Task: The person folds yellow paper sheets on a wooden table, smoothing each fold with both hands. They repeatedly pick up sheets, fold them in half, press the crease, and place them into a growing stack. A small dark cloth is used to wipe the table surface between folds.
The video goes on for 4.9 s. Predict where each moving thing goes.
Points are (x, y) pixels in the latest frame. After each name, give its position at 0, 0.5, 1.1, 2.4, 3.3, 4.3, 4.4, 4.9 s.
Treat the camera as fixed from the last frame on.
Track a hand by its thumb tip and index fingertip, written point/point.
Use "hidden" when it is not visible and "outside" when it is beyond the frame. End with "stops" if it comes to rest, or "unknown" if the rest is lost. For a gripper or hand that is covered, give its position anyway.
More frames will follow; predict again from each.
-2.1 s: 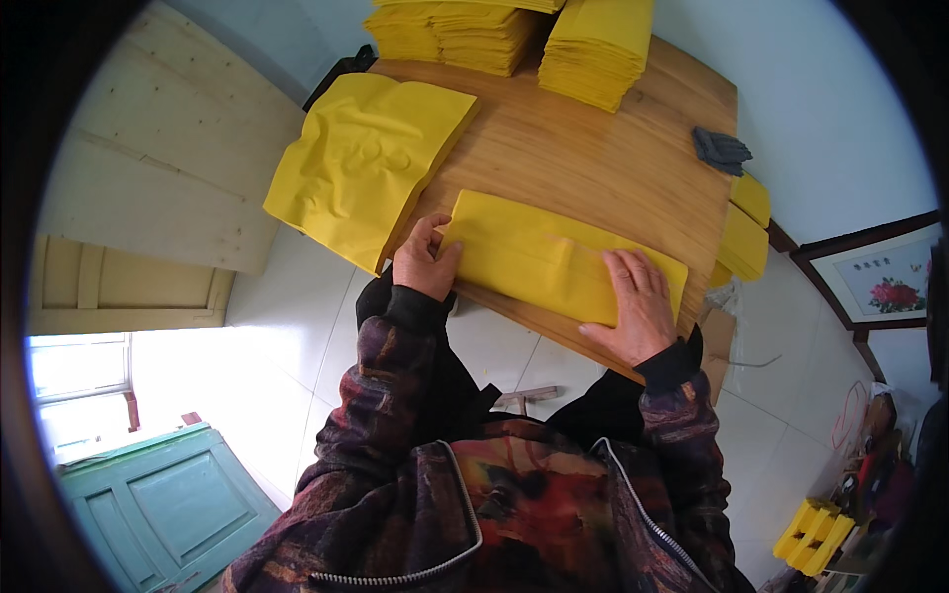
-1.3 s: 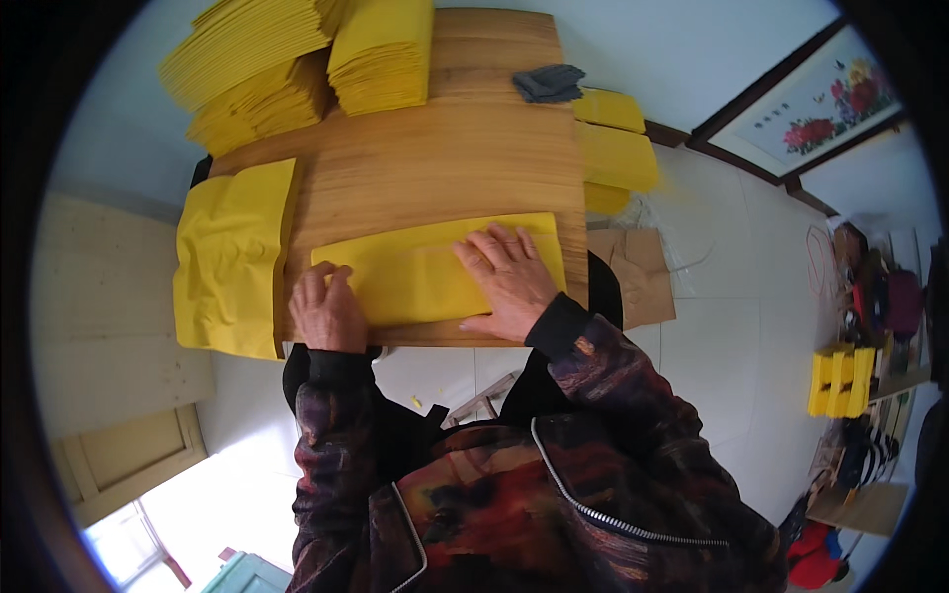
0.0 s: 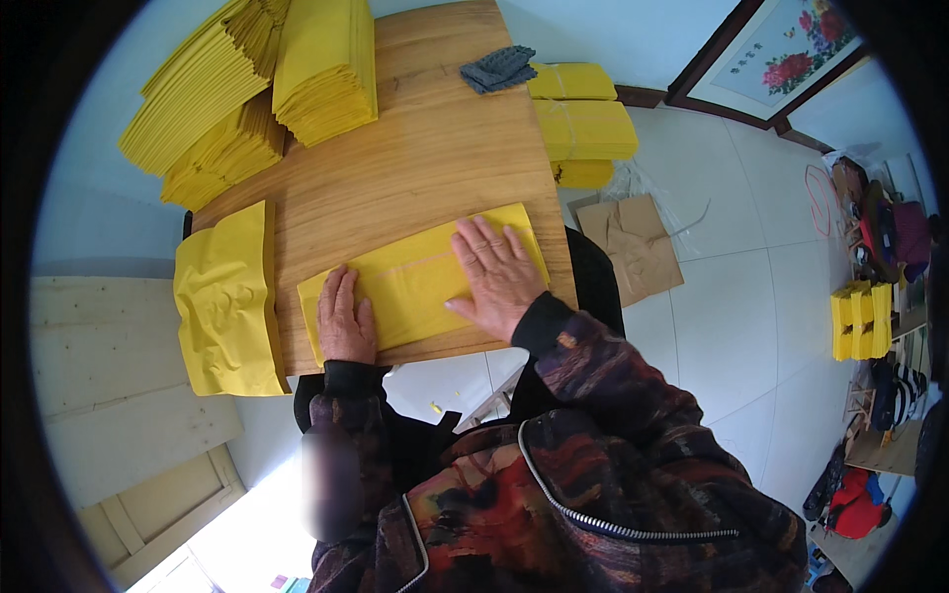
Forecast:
folded yellow paper bundle: (421, 282) (418, 284) (414, 277) (427, 275) (419, 276) (257, 191) (258, 185) (340, 190)
left hand: (362, 302)/(352, 273) (371, 297)/(358, 269) (423, 271)/(408, 237) (348, 303)/(319, 275) (353, 300)/(321, 274) (315, 328)/(306, 296) (313, 323)/(302, 289) (359, 278)/(355, 254)
right hand: (451, 304)/(459, 236) (455, 295)/(445, 240) (454, 271)/(442, 221) (505, 247)/(507, 192) (472, 241)/(470, 193) (393, 266)/(378, 237) (393, 259)/(374, 228) (410, 246)/(397, 225)

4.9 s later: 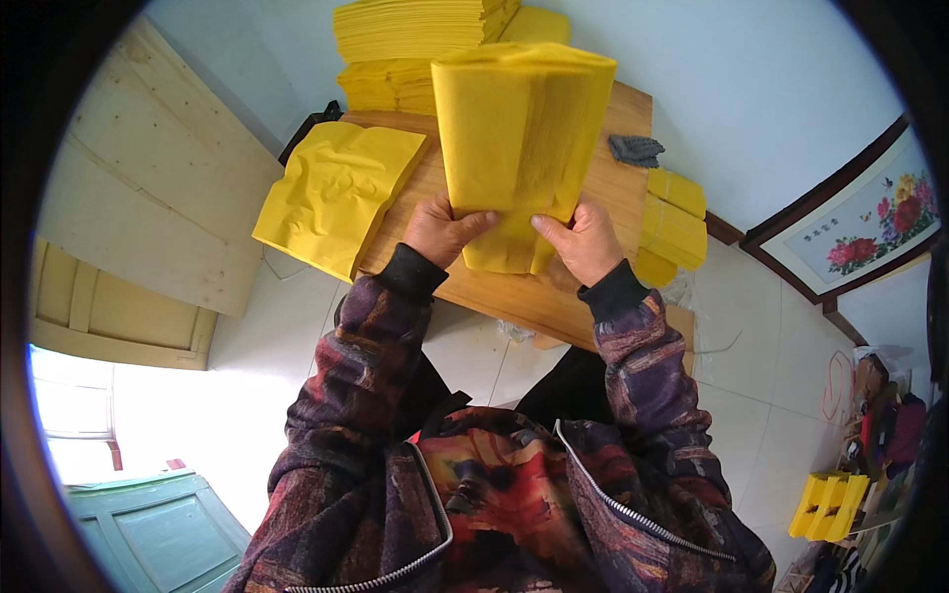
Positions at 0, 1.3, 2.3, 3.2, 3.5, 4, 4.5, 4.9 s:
folded yellow paper bundle: (516, 156) (509, 257) stops
left hand: (492, 219)/(496, 203) (464, 259)/(460, 225) (460, 263)/(451, 232) (461, 265)/(452, 231) (467, 262)/(457, 231) (540, 267)/(526, 230) (476, 253)/(454, 219) (460, 254)/(436, 219)
right hand: (537, 221)/(535, 203) (504, 270)/(510, 240) (491, 292)/(497, 250) (533, 277)/(534, 242) (498, 295)/(490, 254) (508, 294)/(506, 248) (507, 296)/(510, 240) (482, 280)/(497, 238)

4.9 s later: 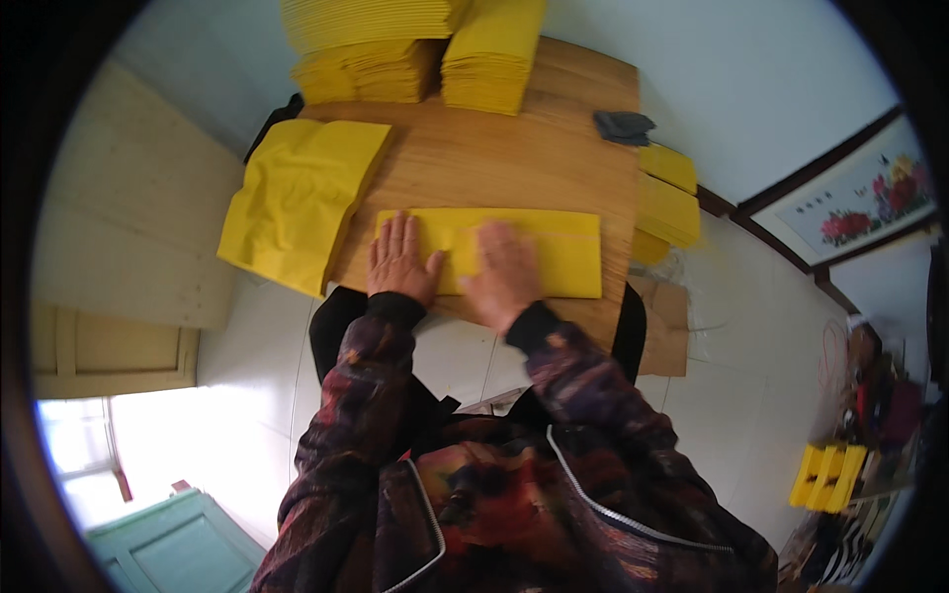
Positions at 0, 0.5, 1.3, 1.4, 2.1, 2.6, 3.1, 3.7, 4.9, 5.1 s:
folded yellow paper bundle: (489, 252) (488, 252) (487, 250) (490, 250) (523, 264) (540, 232) (543, 213) (546, 194) (566, 98) (567, 98)
small dark gray cloth: (623, 127) (623, 127) (623, 127) (623, 127) (623, 127) (623, 127) (623, 127) (631, 167) (584, 258) (585, 256)
left hand: (437, 253)/(408, 217) (432, 255)/(405, 219) (434, 253)/(409, 217) (434, 255)/(409, 219) (475, 233)/(478, 191) (522, 192)/(539, 144) (539, 237)/(540, 188) (556, 252)/(556, 200) (576, 127)/(572, 102) unknown
right hand: (463, 280)/(476, 233) (527, 259)/(546, 214) (519, 256)/(535, 212) (540, 251)/(557, 210) (579, 307)/(595, 288) (546, 344)/(566, 287) (605, 226)/(618, 196) (626, 192)/(624, 183) (571, 307)/(569, 295) (572, 306)/(570, 294)

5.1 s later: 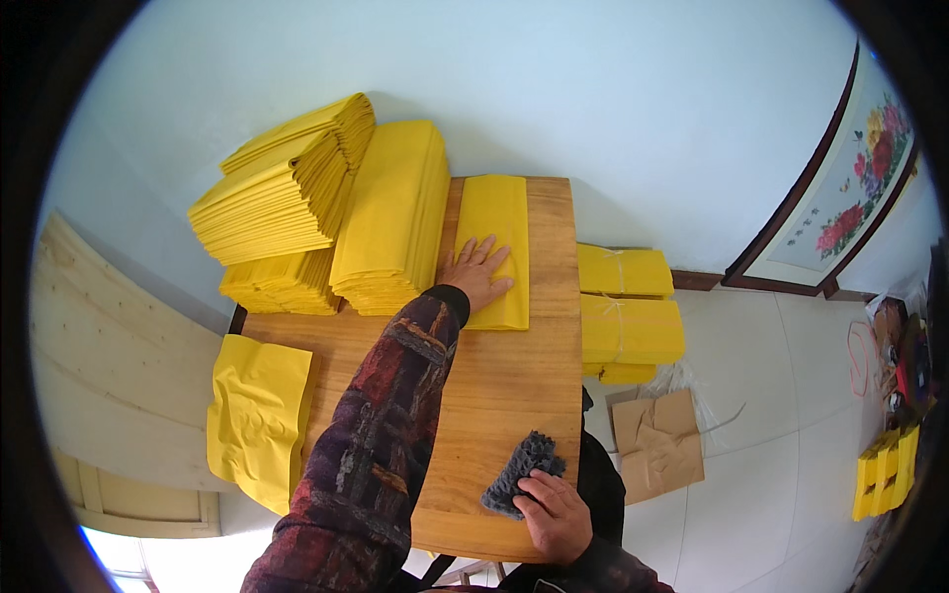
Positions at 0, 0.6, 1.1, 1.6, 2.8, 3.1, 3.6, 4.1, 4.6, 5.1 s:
small dark gray cloth: (523, 473) (523, 473) (523, 471) (523, 469) (476, 400) (354, 333) (336, 327) (333, 334) stops
small wooden stool: (477, 571) (477, 571) (477, 571) (477, 571) (477, 571) (477, 571) (477, 571) (466, 574) (456, 578) (471, 560)
right hand: (527, 509)/(521, 502) (529, 509)/(521, 502) (529, 510)/(522, 498) (534, 491)/(525, 484) (490, 411)/(488, 400) (362, 346)/(360, 335) (343, 344)/(334, 327) (456, 578)/(463, 575) outside outside

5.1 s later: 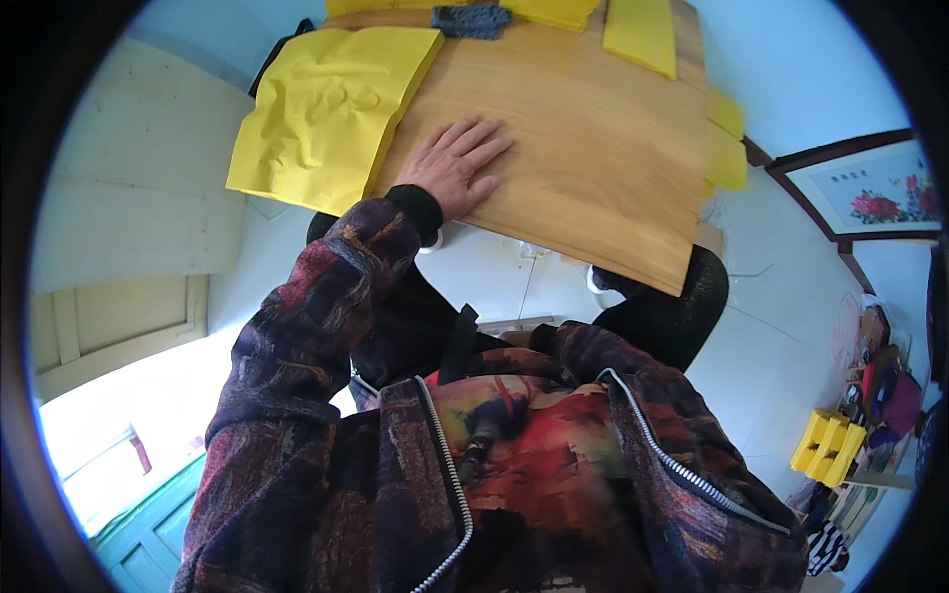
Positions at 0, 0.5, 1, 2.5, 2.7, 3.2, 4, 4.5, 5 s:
left hand: (489, 179)/(506, 137) (481, 206)/(501, 157) (483, 184)/(500, 143) (494, 192)/(506, 151) (492, 193)/(503, 151) (485, 195)/(491, 152) (460, 223)/(493, 187) (470, 208)/(505, 179) (458, 287)/(457, 272)
right hand: (489, 364)/(495, 368) (484, 372)/(485, 382) (483, 368)/(475, 368) (564, 263)/(540, 271) (562, 263)/(539, 273) (578, 284)/(563, 287) (649, 282)/(621, 280) (657, 279)/(634, 278) (537, 228)/(529, 230)

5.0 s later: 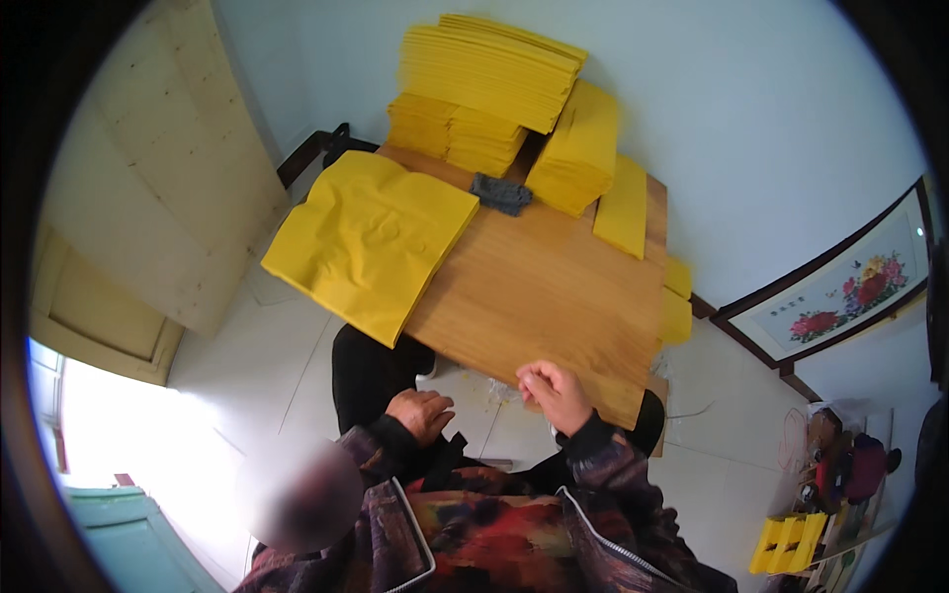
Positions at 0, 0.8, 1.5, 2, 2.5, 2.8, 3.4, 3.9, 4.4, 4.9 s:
left hand: (453, 415)/(453, 403) (458, 415)/(457, 403) (458, 408)/(459, 396) (375, 338)/(366, 309) (371, 324)/(375, 299) (372, 313)/(381, 301) (367, 309)/(380, 301) (366, 312)/(378, 302) (369, 325)/(373, 300) (367, 313)/(376, 302)
right hand: (528, 375)/(520, 377) (509, 207)/(516, 206) (414, 325)/(402, 312) (415, 313)/(409, 307) (409, 305)/(412, 303) (406, 294)/(408, 294) (416, 321)/(406, 312) (415, 306)/(412, 303) stops

